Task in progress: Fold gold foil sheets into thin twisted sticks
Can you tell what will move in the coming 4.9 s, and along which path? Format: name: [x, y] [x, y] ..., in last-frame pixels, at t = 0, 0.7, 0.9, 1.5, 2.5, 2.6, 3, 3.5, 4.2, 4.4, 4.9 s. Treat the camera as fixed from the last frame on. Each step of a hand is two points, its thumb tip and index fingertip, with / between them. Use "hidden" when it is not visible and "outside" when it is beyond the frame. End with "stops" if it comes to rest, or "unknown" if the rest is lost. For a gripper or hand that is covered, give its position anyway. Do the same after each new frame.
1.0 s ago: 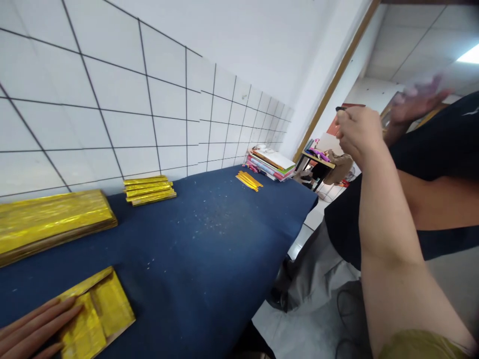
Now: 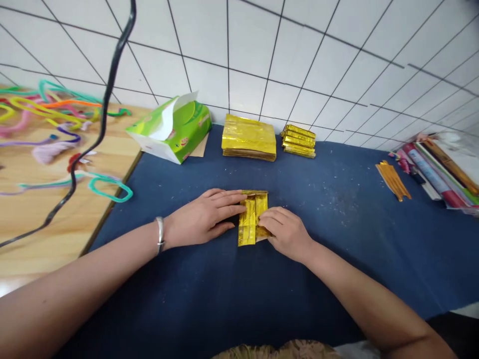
folded gold foil sheet: [253, 217] [254, 207] [254, 206] [254, 208] [254, 209] [254, 208] [253, 209] [254, 209] [252, 210] [243, 211] [244, 214]
left hand: [232, 223]/[250, 211] [243, 227]/[247, 227] [245, 224]/[248, 225] [245, 221]/[244, 225] [243, 223]/[240, 227] [243, 223]/[239, 227] [241, 223]/[239, 225] [243, 235]/[255, 232] [229, 251]/[249, 246] [234, 248]/[249, 248] [223, 208]/[233, 209]
right hand: [267, 228]/[258, 227] [263, 228]/[261, 228] [265, 222]/[263, 226] [265, 221]/[265, 226] [262, 224]/[268, 226] [264, 221]/[268, 226] [264, 220]/[271, 227] [264, 226]/[265, 223] [260, 251]/[255, 234] [266, 236]/[258, 231] [267, 231]/[262, 227]

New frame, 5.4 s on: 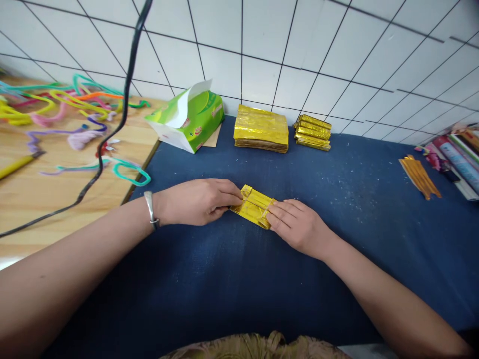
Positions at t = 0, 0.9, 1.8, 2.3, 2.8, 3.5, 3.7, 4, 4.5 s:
folded gold foil sheet: [254, 206] [257, 209] [263, 206] [265, 208] stops
right hand: [276, 227]/[267, 219] [275, 232]/[270, 229] [283, 226]/[276, 225] [283, 223]/[280, 226] [284, 222]/[284, 227] [286, 223]/[286, 223] [284, 223]/[273, 219] [283, 228]/[270, 223] [299, 231]/[280, 228]

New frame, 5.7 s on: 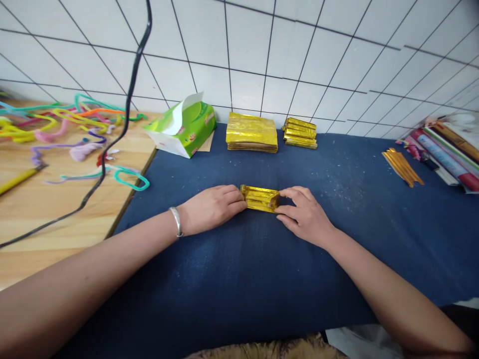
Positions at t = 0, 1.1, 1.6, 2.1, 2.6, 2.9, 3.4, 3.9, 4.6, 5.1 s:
left hand: [240, 211]/[249, 208] [240, 208]/[249, 204] [243, 196]/[247, 194] [245, 190]/[247, 191] [244, 190]/[243, 190] [244, 189]/[241, 190] [236, 191]/[242, 191] [244, 195]/[251, 188] [254, 205]/[257, 200] [248, 200]/[254, 198]
right hand: [283, 215]/[277, 211] [282, 207]/[274, 206] [283, 195]/[278, 200] [282, 193]/[276, 196] [280, 192]/[277, 194] [279, 194]/[278, 195] [281, 194]/[276, 193] [282, 195]/[274, 192] [269, 203]/[265, 205] [273, 201]/[269, 201]

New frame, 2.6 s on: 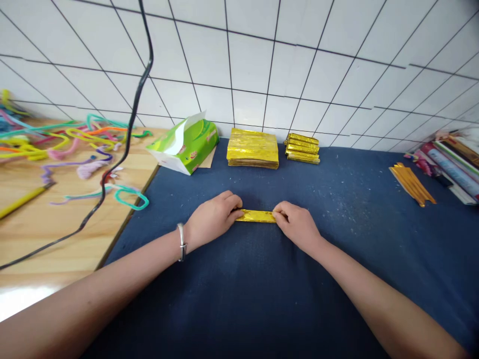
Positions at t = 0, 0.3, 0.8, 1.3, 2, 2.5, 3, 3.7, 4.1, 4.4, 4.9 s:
folded gold foil sheet: [256, 216] [257, 218] [258, 215] [258, 216] [257, 226] [256, 223] [260, 224] [255, 224] [254, 220] [253, 216] [256, 220]
left hand: [241, 211]/[240, 211] [241, 211]/[239, 211] [233, 213]/[239, 213] [241, 218]/[249, 210] [250, 229]/[254, 223] [245, 224]/[252, 220] [250, 225]/[255, 225] [251, 226]/[253, 224] [249, 223]/[249, 222] [248, 219]/[245, 216] [248, 219]/[247, 218]
right hand: [279, 214]/[276, 215] [278, 216]/[277, 217] [279, 218]/[274, 216] [280, 219]/[272, 215] [266, 229]/[262, 228] [270, 226]/[267, 224] [265, 226]/[268, 227] [262, 229]/[263, 228] [266, 226]/[263, 225] [261, 227]/[263, 226] [264, 227]/[265, 231]

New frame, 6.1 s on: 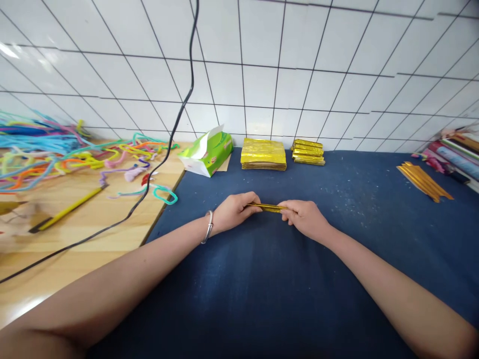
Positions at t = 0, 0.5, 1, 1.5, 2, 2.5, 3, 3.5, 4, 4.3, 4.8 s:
left hand: [259, 208]/[258, 209] [259, 206]/[262, 204] [258, 210]/[267, 206] [261, 215]/[269, 214] [259, 209]/[266, 211] [254, 203]/[262, 204] [252, 202]/[258, 201] [250, 219]/[258, 214] [248, 218]/[254, 219] stops
right hand: [285, 211]/[278, 213] [286, 211]/[276, 204] [286, 210]/[276, 206] [275, 217]/[270, 216] [282, 215]/[279, 217] [285, 209]/[277, 208] [285, 204]/[275, 201] [288, 213]/[274, 207] [287, 219]/[273, 215] [283, 221]/[274, 217] [283, 227]/[278, 225]

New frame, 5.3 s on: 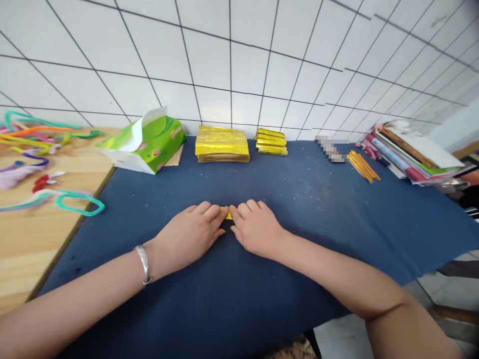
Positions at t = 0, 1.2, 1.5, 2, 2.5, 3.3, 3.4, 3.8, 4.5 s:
left hand: [223, 230]/[230, 212] [201, 232]/[220, 215] [194, 226]/[213, 214] [192, 226]/[209, 218] [202, 222]/[211, 216] [202, 210]/[207, 205] [200, 210]/[203, 205] [199, 221]/[211, 218] [208, 211]/[209, 213]
right hand: [232, 228]/[231, 208] [239, 240]/[233, 209] [250, 238]/[241, 211] [251, 237]/[245, 216] [248, 233]/[246, 216] [248, 227]/[242, 220] [247, 226]/[242, 220] [246, 224]/[241, 220] [249, 212]/[246, 215]

